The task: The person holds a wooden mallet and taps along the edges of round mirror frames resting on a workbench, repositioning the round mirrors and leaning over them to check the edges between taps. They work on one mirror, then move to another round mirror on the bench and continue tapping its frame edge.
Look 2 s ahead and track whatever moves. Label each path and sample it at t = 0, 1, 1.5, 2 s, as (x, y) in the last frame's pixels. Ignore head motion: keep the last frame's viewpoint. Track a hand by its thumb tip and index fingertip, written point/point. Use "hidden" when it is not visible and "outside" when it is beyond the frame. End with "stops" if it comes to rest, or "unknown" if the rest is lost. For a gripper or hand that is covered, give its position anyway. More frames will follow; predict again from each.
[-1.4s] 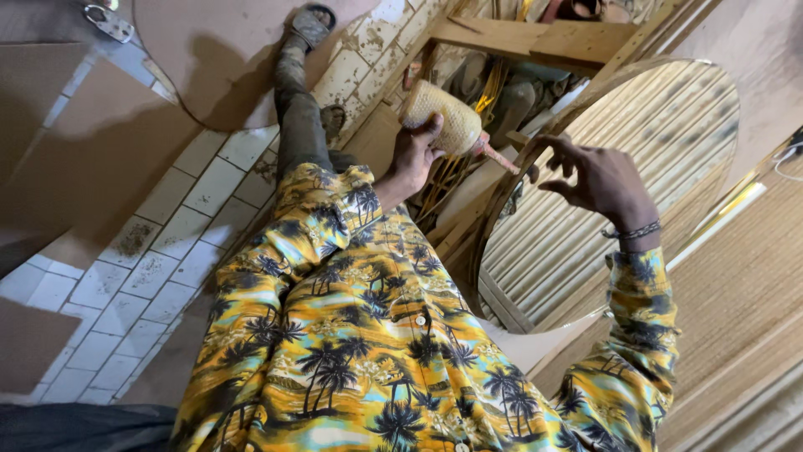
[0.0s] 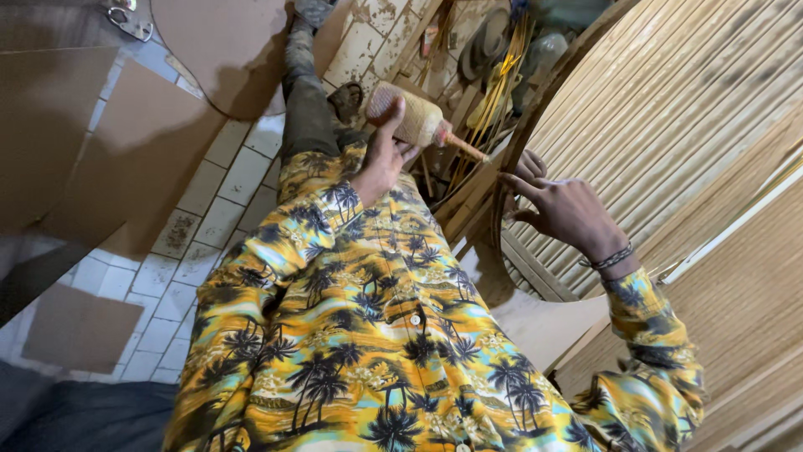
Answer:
yellowish glue bottle with red nozzle: (412, 117) (451, 55) outside outside
left hand: (400, 106)/(397, 115) (436, 55)/(442, 43) (466, 29)/outside outside
right hand: (512, 221)/(505, 175) (630, 49)/outside (691, 38)/outside (636, 84)/(631, 39)

